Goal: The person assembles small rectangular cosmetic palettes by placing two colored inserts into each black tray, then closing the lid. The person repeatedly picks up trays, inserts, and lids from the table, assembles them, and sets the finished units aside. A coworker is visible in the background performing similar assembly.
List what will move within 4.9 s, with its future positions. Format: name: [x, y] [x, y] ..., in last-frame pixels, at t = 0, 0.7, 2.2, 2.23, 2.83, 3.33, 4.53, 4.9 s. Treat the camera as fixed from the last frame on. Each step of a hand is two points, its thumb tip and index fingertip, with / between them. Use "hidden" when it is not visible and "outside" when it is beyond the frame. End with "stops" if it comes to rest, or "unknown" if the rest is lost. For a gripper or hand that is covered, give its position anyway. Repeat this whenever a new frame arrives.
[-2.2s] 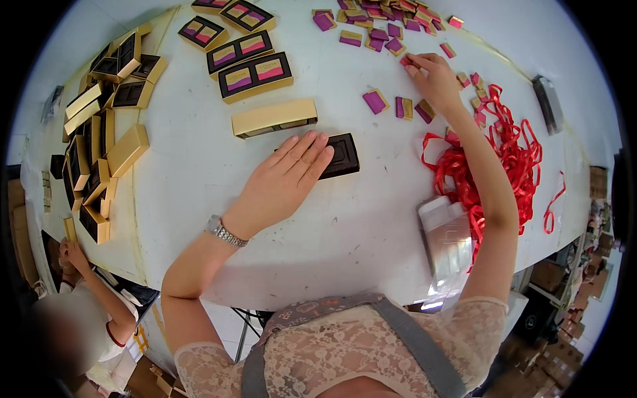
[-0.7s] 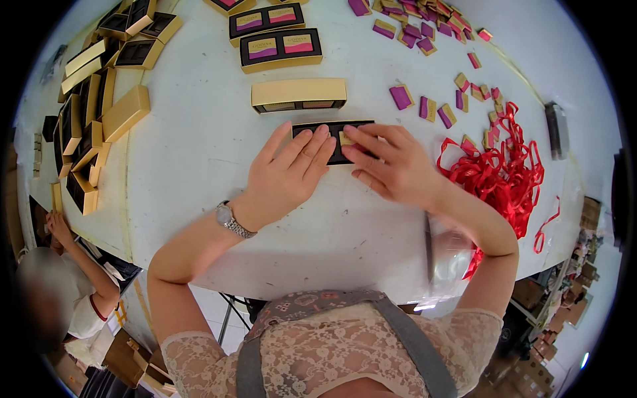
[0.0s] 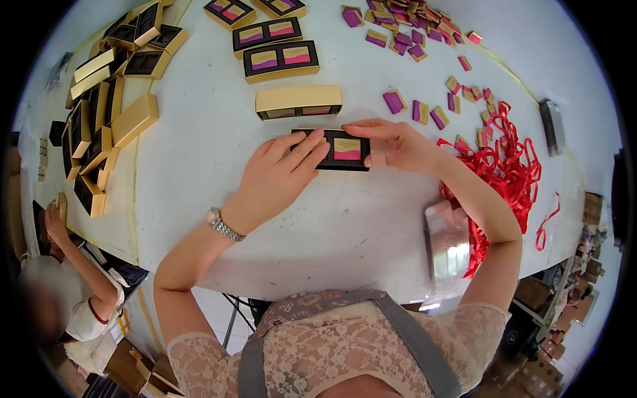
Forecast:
gold box with black tray: [330, 149] [282, 115] [278, 45] stops
gold box with black tray: [134, 119] [142, 116] [310, 130] [315, 132] [347, 141] [346, 141] [277, 67] [277, 67]
gold box with black tray: hidden hidden hidden hidden hidden hidden [321, 172] [334, 155]
gold box with black tray: [299, 101] [288, 77] [281, 17] stops
pink and gold insert: [347, 149] [296, 114] [292, 38] stops
purple and gold insert: [395, 101] [395, 101] [298, 124] [301, 127] [327, 143] [328, 142] [259, 68] [259, 68]
pink and gold insert: hidden hidden hidden hidden [458, 43] [372, 130] [291, 62] [291, 62]
purple and gold insert: hidden hidden hidden hidden hidden hidden [368, 53] [317, 156]
left hand: [308, 175]/[324, 146] [160, 113]/[135, 87] [319, 168]/[304, 107] [317, 166]/[298, 103] [315, 168]/[326, 136] [316, 167]/[330, 135] [311, 194]/[328, 165] [319, 183]/[305, 114]
right hand: [365, 166]/[343, 129] [313, 135]/[295, 110] [328, 125]/[315, 114] [325, 129]/[313, 119] [450, 43]/[456, 43] [387, 137]/[378, 123] [368, 61]/[365, 51] [328, 181]/[319, 157]

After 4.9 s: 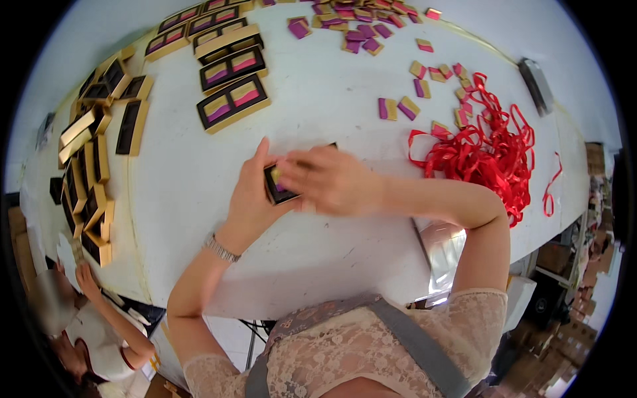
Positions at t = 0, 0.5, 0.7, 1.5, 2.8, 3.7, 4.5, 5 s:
gold box with black tray: [302, 173] [308, 169] [293, 158] [293, 158] [178, 166] stops
gold box with black tray: [131, 127] [131, 127] [131, 127] [131, 127] [268, 226] [318, 147] [287, 142] [259, 137]
purple and gold insert: [282, 179] [290, 173] [275, 165] [277, 163] [172, 180] stops
pink and gold insert: hidden [410, 65] [385, 64] [365, 83] [175, 150] stops
purple and gold insert: hidden hidden hidden hidden hidden [303, 152] [271, 147] [243, 140]
pink and gold insert: hidden hidden hidden hidden hidden hidden [301, 137] [277, 131]
left hand: [299, 200]/[269, 138] [293, 195]/[297, 160] [284, 187]/[284, 151] [290, 184]/[289, 150] [257, 247]/[252, 205] [297, 177]/[308, 145] [282, 169]/[287, 138] [113, 207]/[92, 186]
right hand: [305, 197]/[290, 177] [405, 67]/[412, 67] [392, 73]/[389, 68] [377, 91]/[372, 85] [368, 119]/[344, 107] [362, 66]/[359, 59] [323, 154]/[301, 129] [299, 152]/[284, 117]

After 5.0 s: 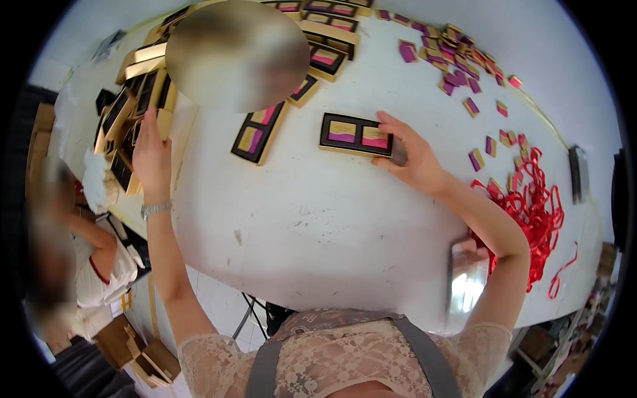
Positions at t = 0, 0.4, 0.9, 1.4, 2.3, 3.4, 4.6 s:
gold box with black tray: [356, 135] [345, 123] [356, 84] stops
gold box with black tray: hidden [357, 192] [383, 180] [388, 174] [397, 182] [397, 176] [312, 107]
purple and gold insert: [342, 131] [326, 119] [330, 114] stops
pink and gold insert: [375, 137] [366, 124] [378, 97] stops
purple and gold insert: hidden hidden [417, 97] [417, 140] [378, 181] [383, 172] [297, 102]
pink and gold insert: hidden hidden hidden hidden [497, 83] [406, 178] [326, 108]
left hand: [166, 138]/[155, 107] [363, 225]/[387, 202] [366, 204]/[386, 162] [366, 197]/[371, 137] [366, 200]/[385, 168] [373, 195]/[390, 161] [347, 214]/[375, 189]
right hand: [380, 163]/[379, 127] [367, 142]/[362, 116] [421, 96]/[421, 90] [418, 163]/[413, 147] [496, 95]/[493, 84] [406, 203]/[399, 171] [458, 115]/[458, 106]

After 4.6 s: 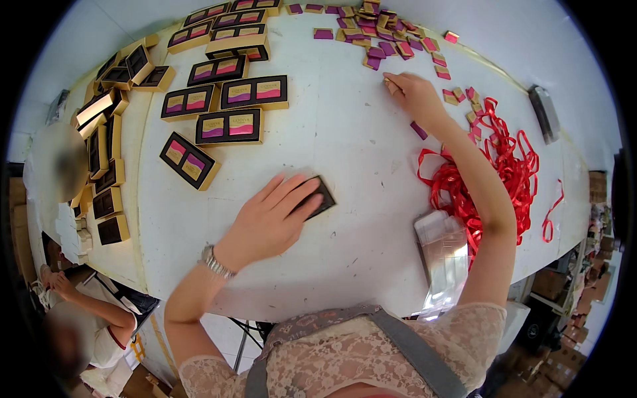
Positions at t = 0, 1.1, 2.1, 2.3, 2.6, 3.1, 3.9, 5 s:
gold box with black tray: [302, 205] [329, 163] [239, 84] [245, 80] stops
gold box with black tray: [113, 229] [113, 229] [133, 241] [174, 207] [295, 203] [333, 148] [345, 158] [320, 171]
purple and gold insert: [392, 86] [314, 165] [223, 83] [231, 87] stops
pink and gold insert: hidden [408, 53] [251, 79] [255, 67] stops
purple and gold insert: hidden hidden hidden hidden [379, 54] [365, 96] [323, 162] [301, 175]
left hand: [295, 220]/[312, 189] [313, 187]/[320, 163] [139, 238]/[123, 229] [207, 249]/[182, 224] [299, 238]/[308, 227] [312, 204]/[317, 165] [317, 182]/[321, 126] [297, 194]/[307, 169]
right hand: [390, 86]/[388, 78] [405, 54]/[407, 50] [266, 102]/[259, 73] [339, 68]/[348, 53] [368, 61]/[391, 59] [374, 99]/[370, 91] [338, 183]/[330, 164] [423, 111]/[410, 99]

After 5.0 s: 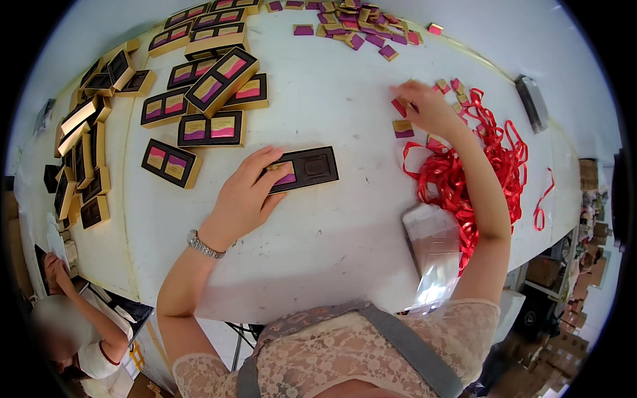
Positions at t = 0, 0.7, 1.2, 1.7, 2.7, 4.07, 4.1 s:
gold box with black tray: [170, 163] [170, 163] [178, 157] [127, 165] stops
gold box with black tray: [301, 169] [293, 170] [283, 198] [210, 79] [172, 79] stops
gold box with black tray: [136, 83] [136, 83] [136, 83] [140, 81] [287, 179] [292, 156] [295, 156]
purple and gold insert: [283, 174] [286, 171] [276, 201] [205, 76] hidden hidden hidden
pink and gold insert: [401, 105] [314, 165] [303, 189] [236, 77] hidden hidden hidden
purple and gold insert: [403, 128] [403, 128] [403, 128] [390, 127] [358, 124] [278, 160] [280, 160]
pink and gold insert: hidden [409, 88] [409, 88] [409, 88] [409, 88] [331, 124] [317, 138]
left hand: [280, 194]/[288, 168] [284, 199]/[283, 169] [210, 174]/[182, 138] [154, 83]/[146, 69] [283, 213]/[293, 192] [286, 182]/[287, 147] [286, 182]/[288, 146]
right hand: [406, 104]/[393, 92] [329, 186]/[320, 169] [319, 201]/[298, 191] [239, 103]/[222, 84] [368, 137]/[361, 117] [360, 122]/[346, 108] [345, 139]/[330, 125]

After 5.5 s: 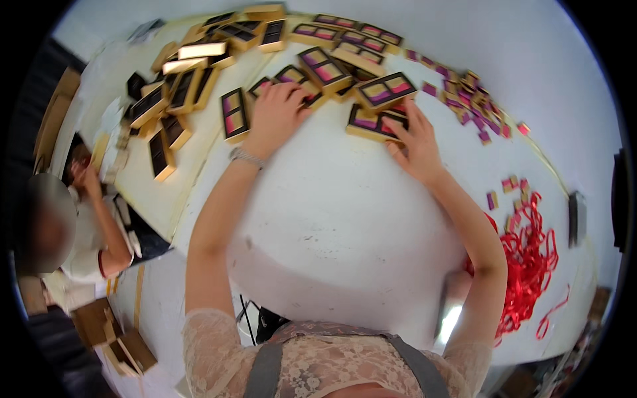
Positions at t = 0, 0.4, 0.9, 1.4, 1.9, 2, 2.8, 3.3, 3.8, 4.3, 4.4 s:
gold box with black tray: [269, 95] [277, 107] stops
gold box with black tray: [376, 121] [343, 117] [352, 118] [387, 127] stops
gold box with black tray: hidden hidden [187, 146] [295, 157] [375, 158] [380, 159] [403, 190] [402, 180] [402, 175] stops
gold box with black tray: hidden hidden [205, 151] [324, 200] [383, 243] stops
gold box with black tray: hidden hidden [171, 153] [211, 167] [271, 187] stops
purple and gold insert: [493, 200] [493, 200] [493, 200] [494, 197] [470, 175] [465, 183] [390, 189] [393, 177] [394, 171] [389, 174] [389, 174]
pink and gold insert: hidden hidden hidden hidden hidden hidden hidden [471, 107] [415, 178] [405, 182] [404, 183]
left hand: [308, 110]/[308, 94] [189, 103]/[161, 86] [210, 172]/[178, 149] [306, 185]/[299, 152] [361, 164]/[373, 139] [370, 164]/[382, 131] [386, 207]/[406, 164] [377, 193]/[401, 171] [378, 189]/[399, 169] [374, 193]/[401, 179] [371, 193]/[397, 180]
right hand: [391, 144]/[389, 120] [374, 140]/[373, 117] [388, 154]/[384, 143] [489, 200]/[496, 197] [473, 183]/[472, 177] [468, 190]/[466, 185] [400, 207]/[397, 190] [473, 108]/[471, 102] [412, 188]/[414, 168] [395, 200]/[407, 172] [397, 201]/[404, 175]

